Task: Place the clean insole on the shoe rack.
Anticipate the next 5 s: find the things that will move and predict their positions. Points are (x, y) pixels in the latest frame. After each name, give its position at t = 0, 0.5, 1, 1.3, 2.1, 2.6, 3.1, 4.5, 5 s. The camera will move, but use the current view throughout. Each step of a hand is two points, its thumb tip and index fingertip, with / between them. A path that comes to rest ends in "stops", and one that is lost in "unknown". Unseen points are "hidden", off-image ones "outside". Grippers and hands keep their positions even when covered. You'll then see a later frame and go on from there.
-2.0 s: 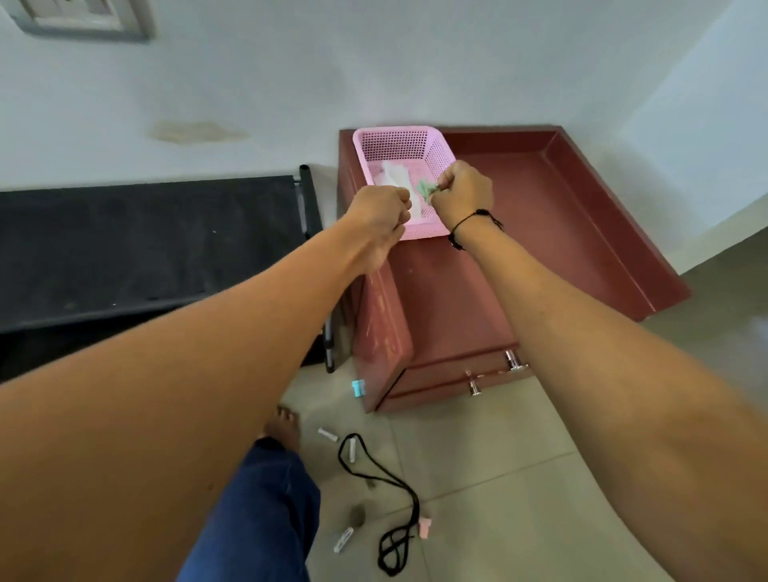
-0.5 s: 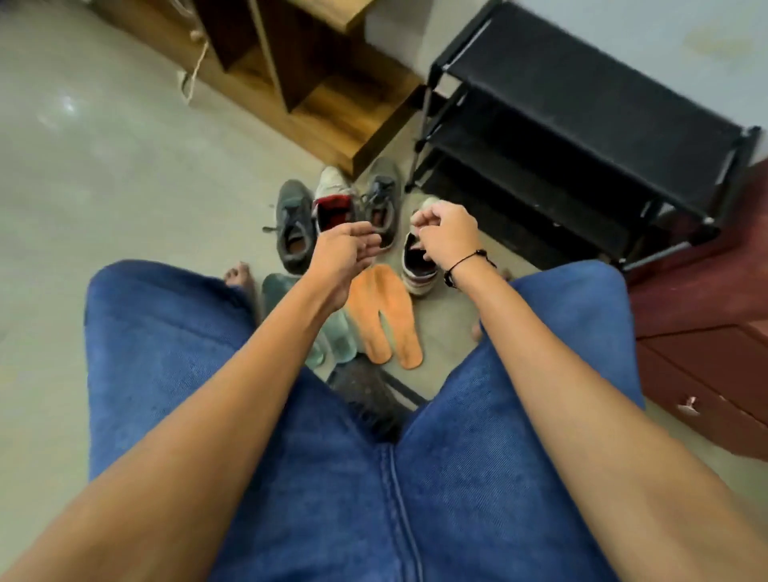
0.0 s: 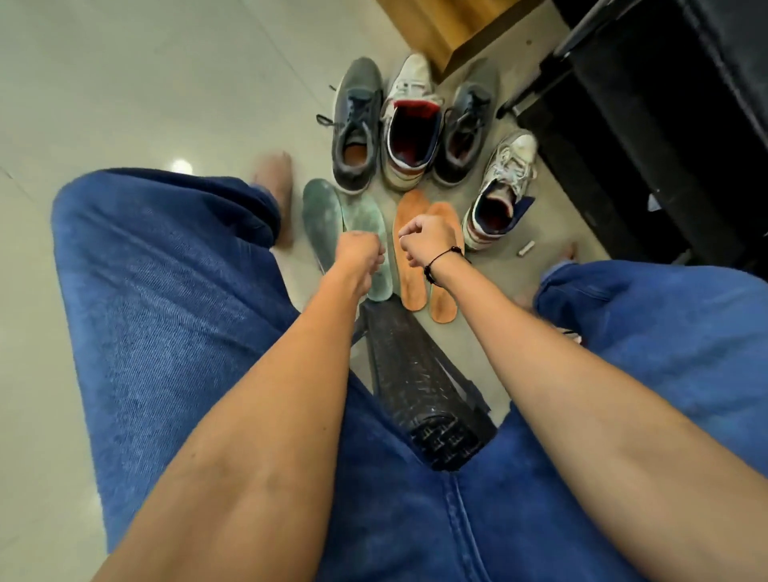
green insole: (322, 226) (322, 226) (325, 220) (325, 221) (411, 204) (619, 146) (626, 79) (619, 63) (619, 63)
green insole: (366, 223) (366, 223) (365, 239) (365, 237) (469, 218) (653, 204) (655, 137) (715, 114) (715, 114)
left hand: (373, 247)/(381, 244) (339, 274)/(337, 271) (351, 270)/(335, 279) (348, 280)/(342, 274) (406, 257)/(412, 242) (546, 177)/(569, 170) (575, 111)/(588, 103) (546, 127)/(536, 136) (429, 248)/(429, 250)
right hand: (408, 243)/(398, 247) (375, 270)/(385, 263) (376, 278)/(393, 272) (386, 274)/(381, 271) (466, 272)/(470, 270) (601, 251)/(604, 248) (604, 187)/(605, 179) (613, 152)/(618, 166) (478, 245)/(473, 257)

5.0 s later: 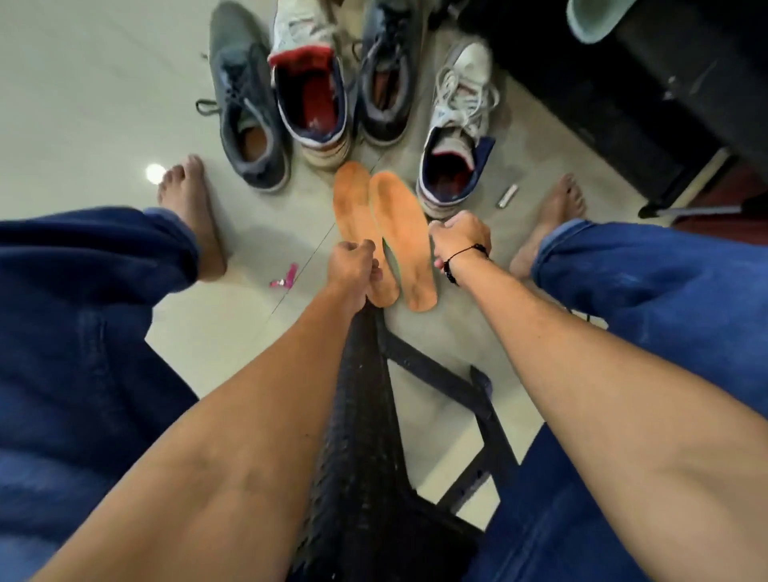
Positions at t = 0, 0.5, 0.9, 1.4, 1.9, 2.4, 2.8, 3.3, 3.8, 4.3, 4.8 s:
orange insole: (355, 222) (357, 222) (358, 221) (360, 234) (388, 237) (681, 100) (723, 36) (681, 34) (685, 30) stops
orange insole: (404, 238) (402, 229) (397, 228) (402, 244) (462, 238) (737, 164) outside outside (717, 104) (728, 104) (759, 89)
left hand: (368, 247)/(366, 251) (373, 265)/(360, 264) (380, 264)/(363, 268) (368, 274)/(363, 267) (376, 280)/(383, 257) (591, 173)/(626, 153) (655, 78)/(676, 56) (637, 71)/(613, 66) (661, 62)/(631, 68) (650, 51)/(628, 65) outside/(529, 23)
right hand: (430, 226)/(432, 237) (418, 271)/(428, 268) (422, 268)/(421, 272) (430, 282)/(420, 276) (474, 282)/(466, 269) (678, 236)/(673, 224) (732, 177)/(734, 150) (744, 141)/(731, 138) (570, 180)/(565, 180) (573, 168)/(565, 173) (604, 47)/(582, 82)

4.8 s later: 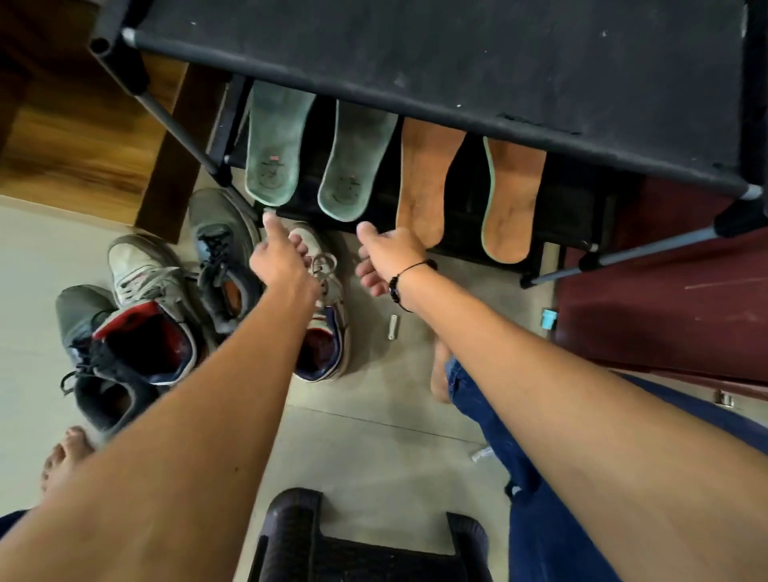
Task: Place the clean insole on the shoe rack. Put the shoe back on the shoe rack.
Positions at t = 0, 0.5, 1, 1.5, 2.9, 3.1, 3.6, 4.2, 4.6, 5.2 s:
orange insole: (512, 196) (512, 196) (512, 196) (512, 197) (502, 221) stops
white high-top sneaker with red tongue: (152, 314) (152, 314) (152, 314) (152, 314) (152, 314) (152, 314) (143, 308) (138, 329) (126, 441) hidden
white high-top sneaker with navy collar: (320, 314) (320, 314) (320, 314) (320, 314) (320, 314) (320, 314) (303, 297) (294, 313) (277, 425) hidden
left hand: (273, 215)/(288, 235) (276, 206)/(278, 209) (245, 191)/(274, 220) (420, 236)/(424, 244) (202, 388)/(200, 392) (154, 411)/(160, 412) (182, 385)/(184, 359) (157, 382)/(170, 369) (160, 469)/(154, 462) unknown
right hand: (362, 223)/(362, 252) (360, 225)/(355, 226) (375, 214)/(359, 239) (514, 248)/(494, 267) (268, 362)/(250, 370) (219, 370)/(218, 368) (288, 378)/(306, 352) (278, 357)/(297, 343) (229, 420)/(255, 365) unknown

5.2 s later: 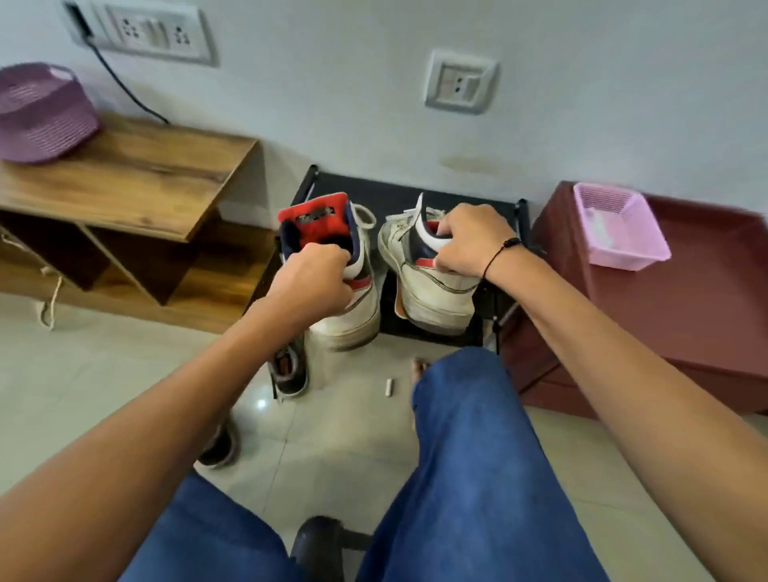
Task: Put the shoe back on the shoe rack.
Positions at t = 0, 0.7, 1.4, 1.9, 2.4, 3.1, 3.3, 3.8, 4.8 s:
white high-top sneaker with red tongue: (334, 266) (457, 217) (453, 221) (455, 220) (464, 221) stops
white high-top sneaker with navy collar: (427, 266) (519, 226) (507, 232) (508, 233) (517, 240) stops
grey sneaker: (218, 444) (218, 444) (218, 444) (218, 444) (218, 444) (218, 444) (218, 444) (197, 407) (241, 390)
grey sneaker: (288, 366) (288, 366) (288, 366) (288, 366) (288, 366) (288, 366) (288, 366) (281, 345) (297, 360)
left hand: (347, 282)/(341, 283) (468, 221)/(475, 222) (462, 234)/(467, 234) (464, 237)/(466, 230) (419, 242)/(413, 229) (219, 422)/(219, 408) (225, 429)/(224, 416) (214, 455)/(209, 439) (242, 400)/(240, 390)
right hand: (445, 252)/(447, 256) (534, 216)/(535, 212) (505, 236)/(505, 229) (501, 238)/(504, 230) (441, 261)/(439, 252) (250, 378)/(250, 366) (263, 384)/(262, 376) (281, 393)/(277, 377) (284, 372)/(281, 366)

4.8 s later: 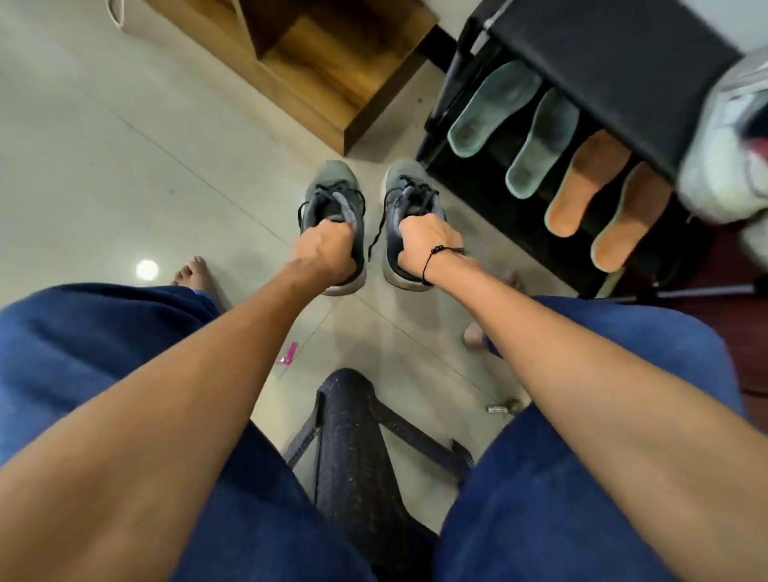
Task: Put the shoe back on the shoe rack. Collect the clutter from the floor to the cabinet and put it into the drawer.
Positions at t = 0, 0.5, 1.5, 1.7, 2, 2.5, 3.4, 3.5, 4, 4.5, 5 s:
grey sneaker: (334, 226) (402, 159) outside (631, 11) (622, 29) (627, 9) outside outside (615, 50) stops
grey sneaker: (412, 223) (524, 172) (720, 61) (705, 73) (680, 75) (668, 73) (684, 64) (694, 60) (628, 131) stops
left hand: (345, 249)/(341, 233) (428, 195)/(426, 169) (661, 14)/(660, 11) (639, 37)/(636, 32) (626, 52)/(626, 50) (614, 44)/(617, 33) (624, 66)/(645, 18) (628, 76)/(653, 28) (573, 228)/(599, 188) (587, 335)/(611, 295) (550, 300)/(560, 284)
right hand: (408, 242)/(401, 229) (579, 211)/(559, 188) outside/(764, 54) (742, 78)/(734, 73) (715, 82)/(706, 75) (664, 85)/(674, 79) (675, 94)/(695, 67) (686, 98)/(707, 67) (640, 261)/(650, 240) (672, 340)/(669, 322) (616, 312)/(605, 306)

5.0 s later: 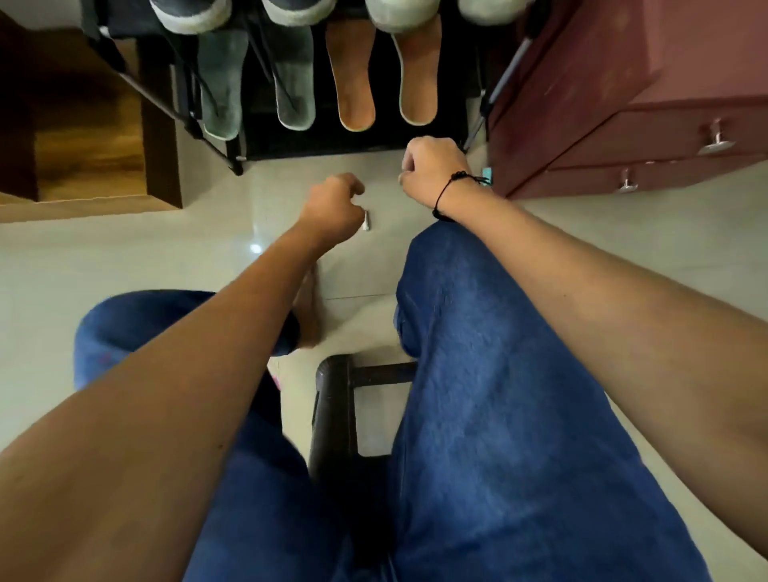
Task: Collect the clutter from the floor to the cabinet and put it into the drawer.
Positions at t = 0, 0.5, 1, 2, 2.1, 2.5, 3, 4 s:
white AA battery: (366, 221) (366, 221) (366, 221) (366, 220) (381, 232) (434, 244) (447, 250) (696, 43)
white AA battery: hidden hidden (463, 295) (463, 295) (463, 295) (463, 295) (463, 297) (681, 114)
left hand: (352, 209)/(358, 185) (359, 217)/(368, 210) (346, 231)/(354, 235) (327, 264)/(325, 253) (348, 247)/(342, 248) (444, 246)/(437, 248) (443, 255)/(446, 258) (714, 36)/(696, 42)
right hand: (411, 171)/(407, 171) (424, 226)/(425, 230) (399, 258)/(400, 261) (409, 266)/(408, 263) (417, 270)/(415, 267) (450, 278)/(451, 279) (463, 297)/(465, 308) (678, 121)/(675, 127)

